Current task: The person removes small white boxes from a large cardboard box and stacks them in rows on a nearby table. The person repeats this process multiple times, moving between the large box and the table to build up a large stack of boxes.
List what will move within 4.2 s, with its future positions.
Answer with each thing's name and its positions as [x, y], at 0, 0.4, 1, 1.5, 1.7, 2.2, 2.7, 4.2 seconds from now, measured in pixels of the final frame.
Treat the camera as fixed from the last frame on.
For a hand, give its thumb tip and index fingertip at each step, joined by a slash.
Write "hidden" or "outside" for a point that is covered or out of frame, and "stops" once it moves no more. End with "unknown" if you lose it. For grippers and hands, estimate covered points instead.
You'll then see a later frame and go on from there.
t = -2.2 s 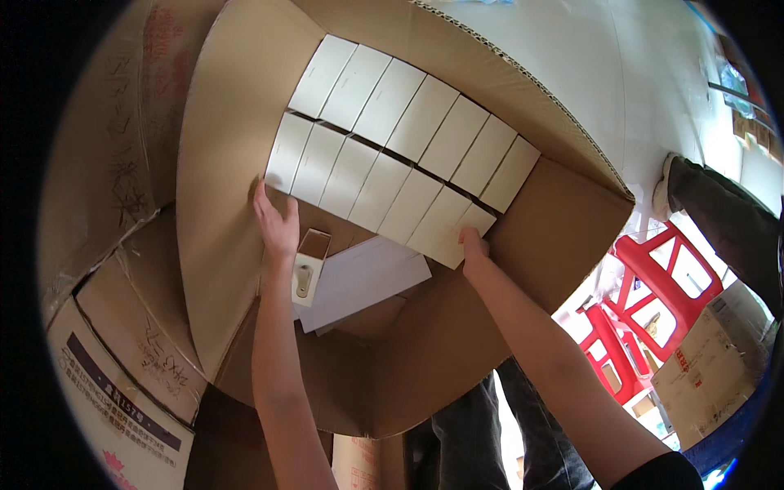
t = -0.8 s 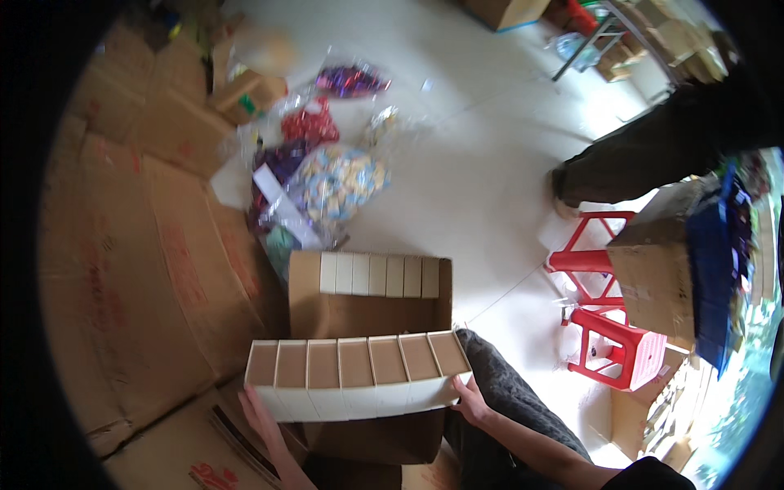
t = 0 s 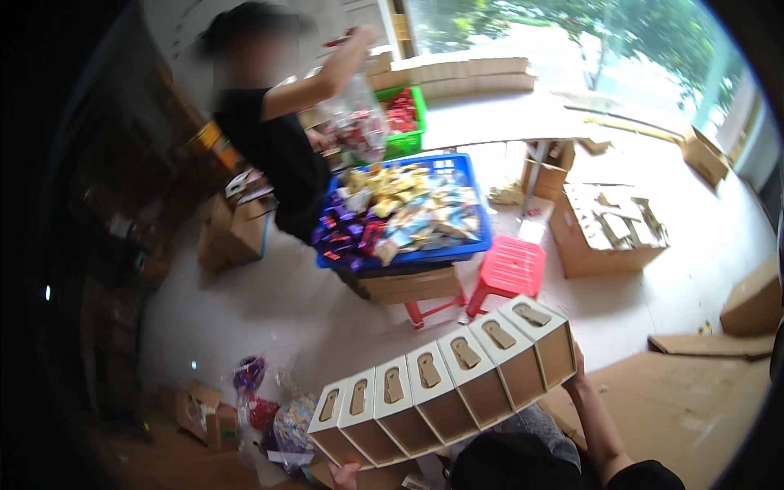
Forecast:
row of white gift boxes: [443, 386] [572, 303] [612, 232] [623, 183] [617, 169] [585, 123] [477, 55] [435, 55]
left hand: [349, 457]/[335, 437] [453, 368]/[447, 342] [542, 229]/[529, 206] [582, 183]/[558, 164] [581, 180]/[559, 154] [537, 116]/[530, 122] [432, 61]/[420, 63] [420, 64]/[412, 64]
right hand: [561, 339]/[548, 336] [664, 295]/[653, 285] [676, 266]/[669, 262] [668, 207]/[664, 205] [659, 187]/[654, 185] [626, 138]/[622, 138] [524, 60]/[521, 61] [505, 57]/[500, 59]

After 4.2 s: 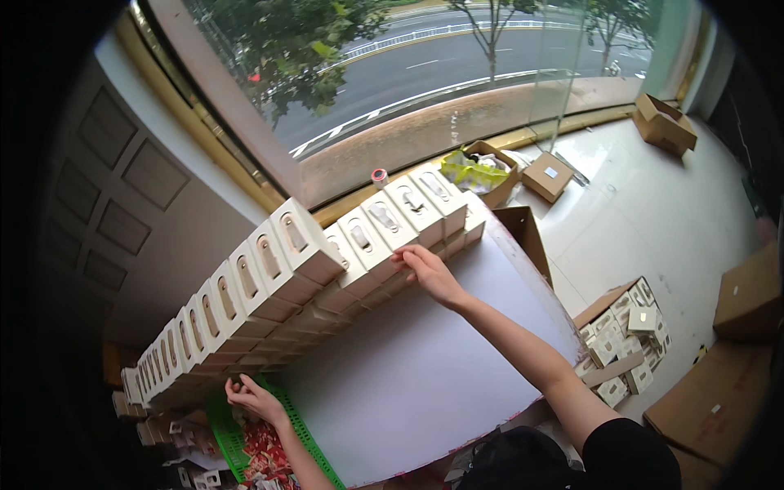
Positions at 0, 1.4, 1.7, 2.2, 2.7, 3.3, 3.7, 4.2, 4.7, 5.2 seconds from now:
left hand: [242, 375]/[231, 378] [613, 472]/[611, 469] outside outside outside outside outside outside outside outside
right hand: [407, 253]/[395, 255] outside outside outside outside outside outside outside outside outside

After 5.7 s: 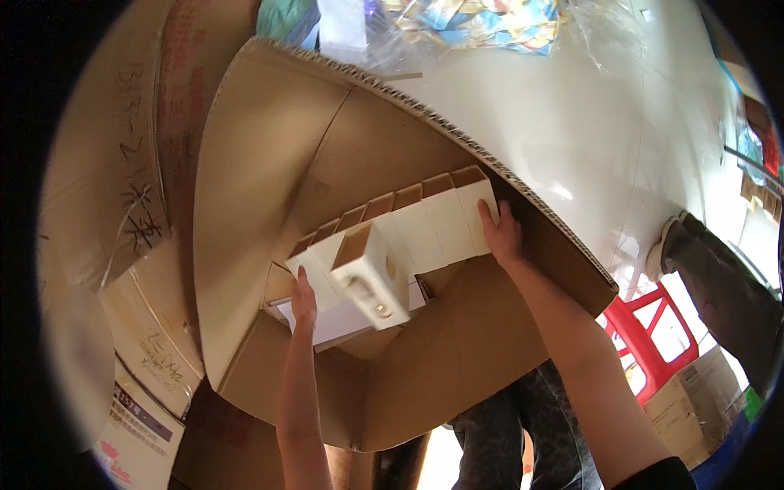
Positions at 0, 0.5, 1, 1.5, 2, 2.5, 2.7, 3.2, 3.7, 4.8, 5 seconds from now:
row of white gift boxes: [394, 239] [382, 246] [340, 414] outside outside outside outside outside outside [659, 470] [659, 470]
white gift box with strap: [371, 277] [350, 299] [324, 464] outside outside outside outside outside outside [672, 475] [672, 475]
left hand: [299, 268]/[302, 272] [318, 284]/[330, 276] [286, 416]/[293, 398] outside outside outside outside outside [664, 488]/[664, 469] [694, 434]/[693, 423] [722, 426]/[729, 411]
right hand: [478, 203]/[491, 201] [476, 162]/[469, 168] [536, 301]/[505, 263] unknown

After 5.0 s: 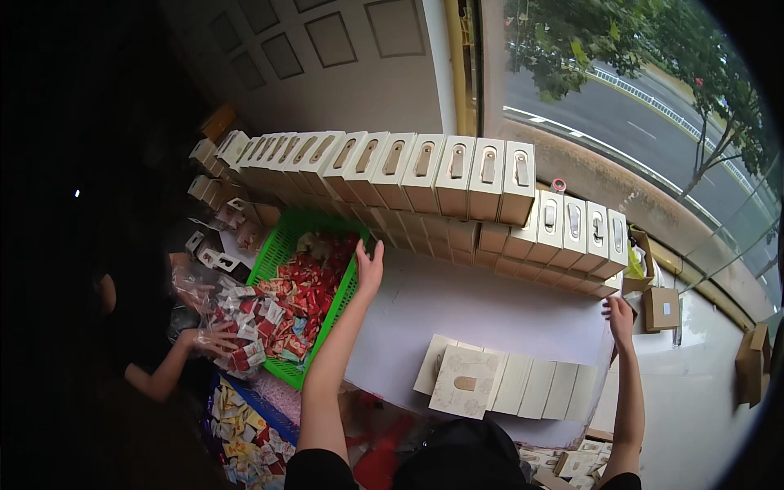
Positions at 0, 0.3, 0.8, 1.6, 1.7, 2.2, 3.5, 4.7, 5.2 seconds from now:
row of white gift boxes: [510, 382] [510, 382] [510, 382] [510, 382] [510, 382] [510, 382] [508, 362] [518, 350] [524, 332]
white gift box with strap: hidden hidden hidden hidden hidden hidden [427, 335] [446, 320] [454, 303]
white gift box with strap: hidden hidden hidden hidden hidden hidden [582, 383] [585, 372] [589, 355]
left hand: [386, 241]/[368, 238] [357, 178]/[351, 183] [344, 173]/[341, 179] [347, 169]/[345, 165] [342, 170]/[340, 169] [332, 175]/[336, 185] [404, 330]/[421, 332] [446, 313]/[439, 310] [458, 301]/[448, 283]
right hand: [616, 303]/[611, 305] [574, 172]/[571, 177] [543, 164]/[530, 169] [544, 172]/[530, 175] [538, 170]/[524, 172] [531, 171]/[515, 175] [599, 387]/[580, 376] [596, 369]/[581, 372] [581, 356]/[581, 359]

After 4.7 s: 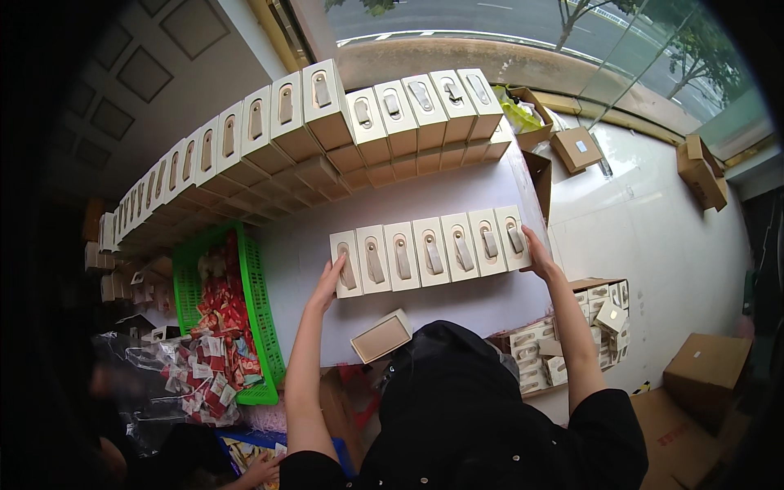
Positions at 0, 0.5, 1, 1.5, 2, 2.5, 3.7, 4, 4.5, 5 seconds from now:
row of white gift boxes: [430, 251] [424, 230] [436, 228] [452, 228] [514, 149] [459, 75] [440, 78] stops
white gift box with strap: [345, 263] [341, 243] [326, 246] stops
white gift box with strap: [513, 238] [504, 217] [504, 214] [518, 214] [605, 132] [542, 54] [540, 125] [505, 206] [475, 213] [475, 213]
left hand: [343, 257]/[340, 257] [346, 239]/[329, 228] [384, 260]/[353, 250] [403, 256]/[382, 238] [456, 170]/[404, 129] [395, 86]/[369, 87] [419, 129]/[431, 75] [433, 117]/[443, 72] [426, 121]/[442, 71] [413, 118]/[442, 74]
right hand: [523, 229]/[512, 239] [500, 224]/[503, 227] [500, 220]/[505, 220] [516, 225]/[514, 222] [607, 171]/[602, 187] [532, 57]/[534, 72] [537, 164]/[534, 158] [514, 242]/[511, 230] [512, 134]/[534, 102] [493, 118]/[501, 88]

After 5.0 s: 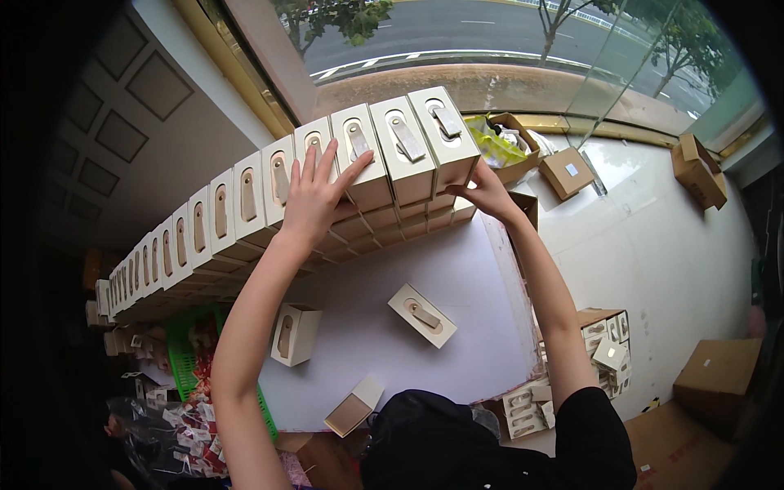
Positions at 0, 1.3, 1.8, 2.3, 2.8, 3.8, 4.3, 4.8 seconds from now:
white gift box with strap: [354, 407] [354, 407] [354, 407] [354, 407] [357, 395] [441, 363] [502, 265] [436, 315]
white gift box with strap: [294, 334] [294, 334] [294, 334] [294, 334] [294, 334] [294, 334] [294, 334] [328, 349]
white gift box with strap: [421, 315] [473, 190] [467, 197] [472, 189] stops
left hand: [351, 208]/[370, 157] [460, 174]/[486, 135] [446, 163]/[473, 137] [415, 291]/[414, 275] [363, 421]/[329, 389] [388, 368]/[408, 364] [303, 347]/[263, 333] [349, 358]/[316, 346]
right hand: [447, 189]/[455, 148] [468, 175]/[486, 139] [466, 171]/[478, 148] [479, 164]/[479, 149] [491, 215]/[499, 198] [473, 367]/[476, 348] [502, 311]/[526, 284] [437, 349]/[462, 331]

